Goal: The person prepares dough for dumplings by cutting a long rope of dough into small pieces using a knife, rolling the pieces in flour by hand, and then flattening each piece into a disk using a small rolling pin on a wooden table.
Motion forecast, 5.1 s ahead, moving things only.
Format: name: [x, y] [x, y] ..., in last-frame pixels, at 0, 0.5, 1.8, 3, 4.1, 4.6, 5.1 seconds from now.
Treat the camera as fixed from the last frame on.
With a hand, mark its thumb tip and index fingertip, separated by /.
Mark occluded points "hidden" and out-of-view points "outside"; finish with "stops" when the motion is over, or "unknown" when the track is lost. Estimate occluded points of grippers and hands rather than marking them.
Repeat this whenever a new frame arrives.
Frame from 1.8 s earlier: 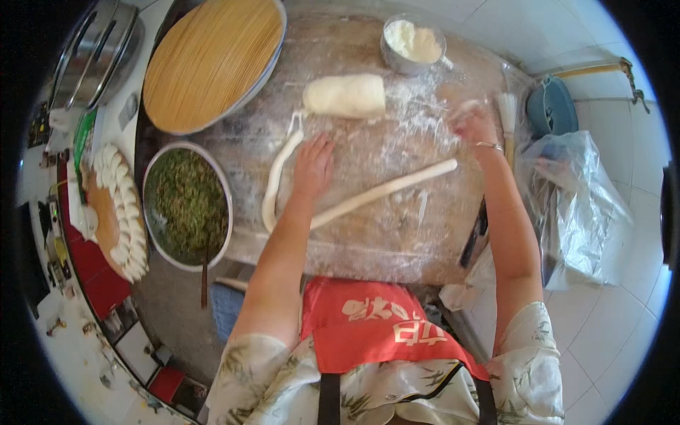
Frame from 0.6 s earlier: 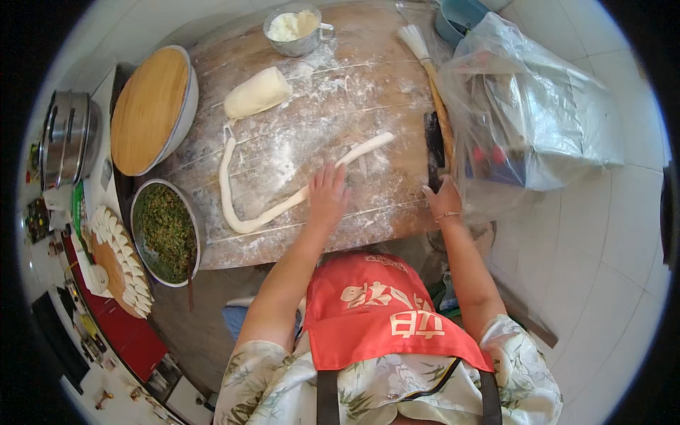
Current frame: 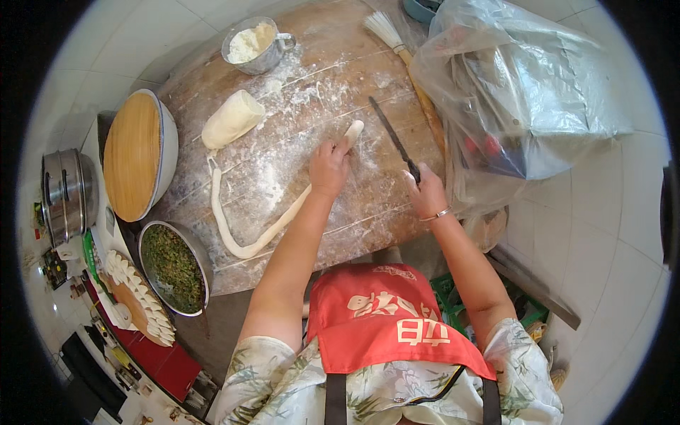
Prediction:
black kitchen knife: [395, 140] [380, 152] [358, 142] [350, 161] [342, 165] [328, 169] [331, 184]
long rope of dough: [273, 231] [273, 232] [267, 237] [257, 247] [251, 251] [246, 251] [243, 252]
left hand: [347, 157]/[349, 141] [348, 158]/[354, 147] [336, 167]/[333, 155] [327, 173]/[318, 165] [312, 187]/[303, 178] [314, 196]/[310, 184] [316, 204]/[312, 190]
right hand: [407, 175]/[415, 174] [401, 177]/[408, 173] [383, 169]/[391, 167] [377, 188]/[385, 185] [362, 193]/[374, 193] [347, 193]/[359, 191] [355, 210]/[367, 209]

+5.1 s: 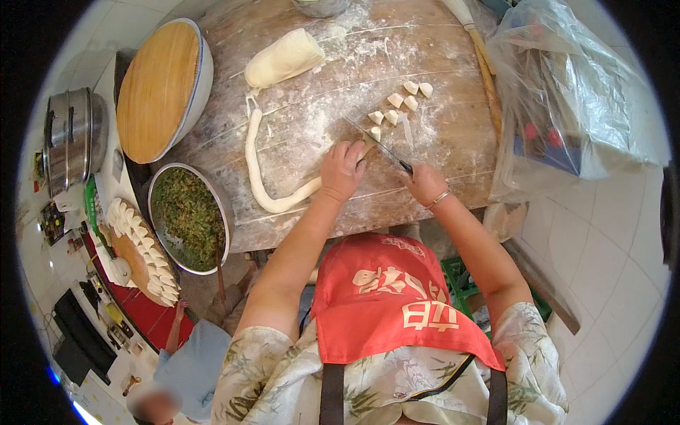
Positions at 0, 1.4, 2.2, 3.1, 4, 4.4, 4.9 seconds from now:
black kitchen knife: [378, 145] [358, 152] [348, 149] [341, 167] [466, 153] [449, 158] [433, 150]
long rope of dough: [271, 206] [268, 205] [267, 204] [268, 203] [346, 183] [359, 179] [356, 180]
left hand: [360, 163]/[360, 147] [346, 172]/[342, 160] [331, 180]/[331, 165] [323, 175]/[315, 168] [410, 163]/[408, 148] [409, 164]/[423, 148] [410, 164]/[411, 148]
right hand: [401, 175]/[412, 176] [378, 179]/[391, 181] [365, 178]/[380, 179] [363, 195]/[374, 193] [456, 189]/[459, 196] [458, 191]/[465, 195] [446, 180]/[453, 182]

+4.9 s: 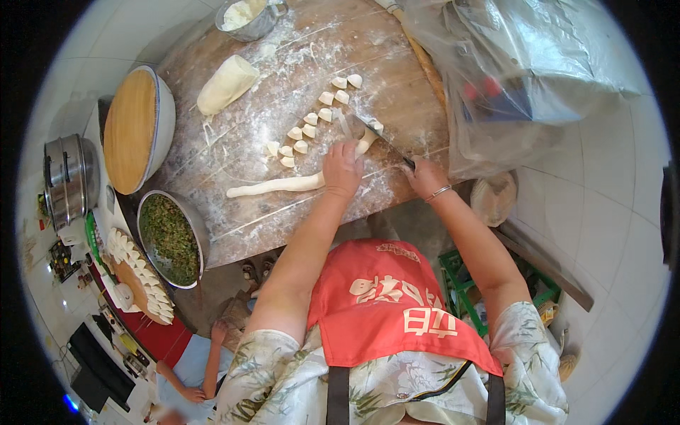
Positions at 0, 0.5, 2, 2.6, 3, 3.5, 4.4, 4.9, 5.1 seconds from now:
black kitchen knife: [385, 140] [379, 145] [356, 154] [352, 167] [350, 177] [411, 119] [411, 106] stops
long rope of dough: [308, 183] [299, 184] [288, 186] [283, 189] [279, 191] [272, 197] stops
bunch of small dough pieces: [314, 120] [314, 120] [314, 120] [314, 120] [314, 120] [314, 120] [324, 105] [310, 99] [301, 88]
left hand: [361, 158]/[357, 142] [353, 153]/[347, 143] [338, 176]/[334, 162] [334, 185]/[331, 172] [329, 181]/[322, 173] [315, 182]/[309, 170] [323, 120]/[325, 108] [330, 146]/[334, 136] [280, 144]/[256, 136]
right hand: [402, 168]/[412, 168] [401, 174]/[411, 173] [379, 181]/[391, 181] [379, 194]/[390, 193] [374, 199]/[385, 200] [418, 149]/[428, 143] [362, 77]/[365, 74] [360, 108]/[364, 109] [357, 58]/[357, 58]

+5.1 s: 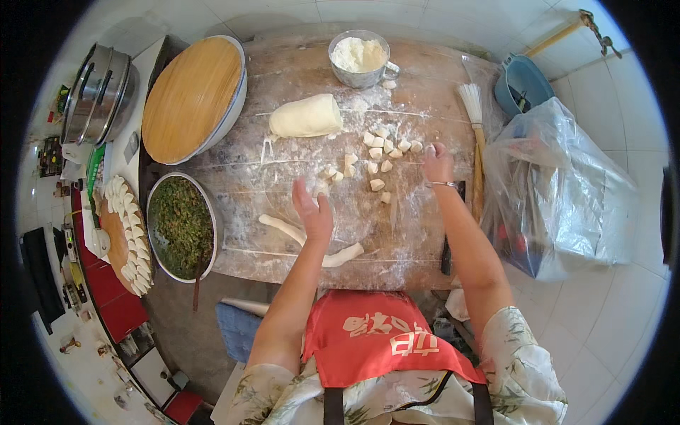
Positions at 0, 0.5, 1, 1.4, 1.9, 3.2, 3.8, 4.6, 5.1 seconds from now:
long rope of dough: [306, 242] [306, 242] [306, 242] [306, 242] [306, 242] [306, 242] [311, 252] [331, 246] [342, 235]
bunch of small dough pieces: [374, 157] [374, 157] [374, 157] [374, 157] [374, 157] [369, 183] [365, 151] stops
left hand: [328, 196]/[309, 178] [308, 174]/[293, 154] [316, 175]/[302, 155] [316, 176]/[303, 156] [312, 170]/[301, 151] [347, 194]/[341, 167] [325, 232]/[326, 210] [348, 255]/[347, 231] [346, 239]/[342, 213]
right hand: [424, 148]/[422, 146] [400, 85]/[395, 76] [363, 57]/[365, 58] [370, 57]/[369, 54] [397, 109]/[400, 114] [390, 204]/[391, 177] [389, 223]/[390, 206] [353, 254]/[362, 230] unknown

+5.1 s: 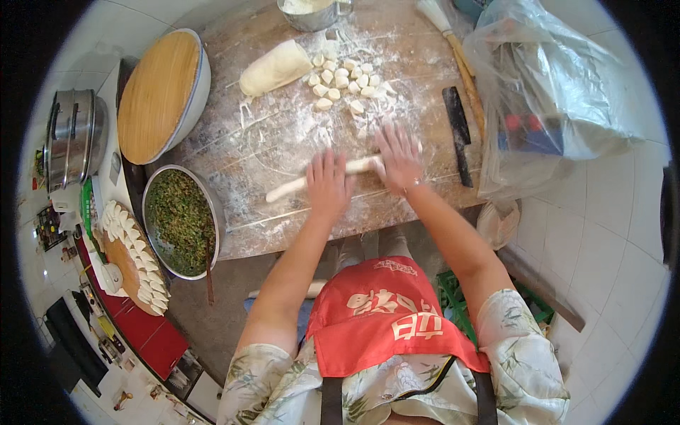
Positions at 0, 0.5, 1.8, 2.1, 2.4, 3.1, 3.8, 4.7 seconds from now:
black kitchen knife: [459, 135] [459, 135] [459, 135] [456, 129] [461, 135] [413, 154] [402, 150] [395, 152]
long rope of dough: [345, 169] [343, 162] [344, 153] [341, 163] [344, 167] [340, 170] [332, 169] [328, 171]
left hand: [352, 179]/[340, 153] [365, 151]/[346, 126] [339, 147]/[320, 127] [357, 166]/[353, 145] [371, 166]/[375, 145] [370, 167]/[374, 147] [363, 159]/[360, 146] [354, 165]/[348, 154]

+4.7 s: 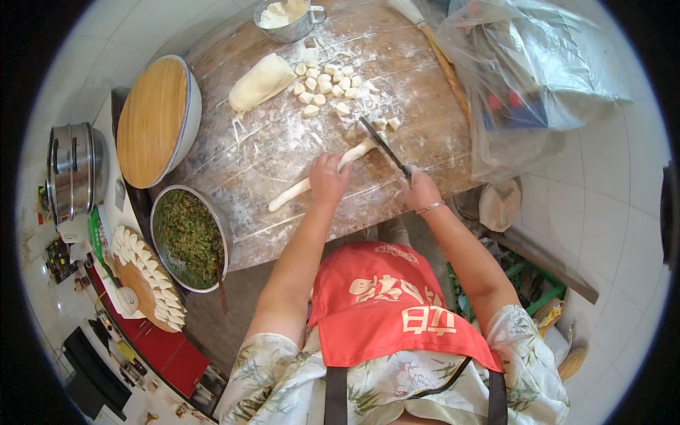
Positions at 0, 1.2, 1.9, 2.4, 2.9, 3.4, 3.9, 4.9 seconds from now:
black kitchen knife: [386, 148] [363, 159] [343, 153] [355, 171] [343, 169] [336, 160] [322, 170] [312, 170]
long rope of dough: [323, 174] [318, 189] [313, 193] [314, 200] [305, 196] [308, 201] [300, 202] [299, 192]
left hand: [347, 165]/[341, 156] [346, 180]/[342, 166] [333, 186]/[328, 171] [335, 193]/[335, 179] [319, 183]/[312, 177] [323, 201]/[321, 186] [314, 196]/[305, 183] [306, 199]/[300, 184]
right hand: [400, 180]/[409, 181] [386, 189]/[394, 185] [366, 180]/[378, 177] [377, 195]/[387, 194] [367, 198]/[379, 193] [356, 189]/[367, 184] [347, 192]/[357, 190] [339, 193]/[349, 187]

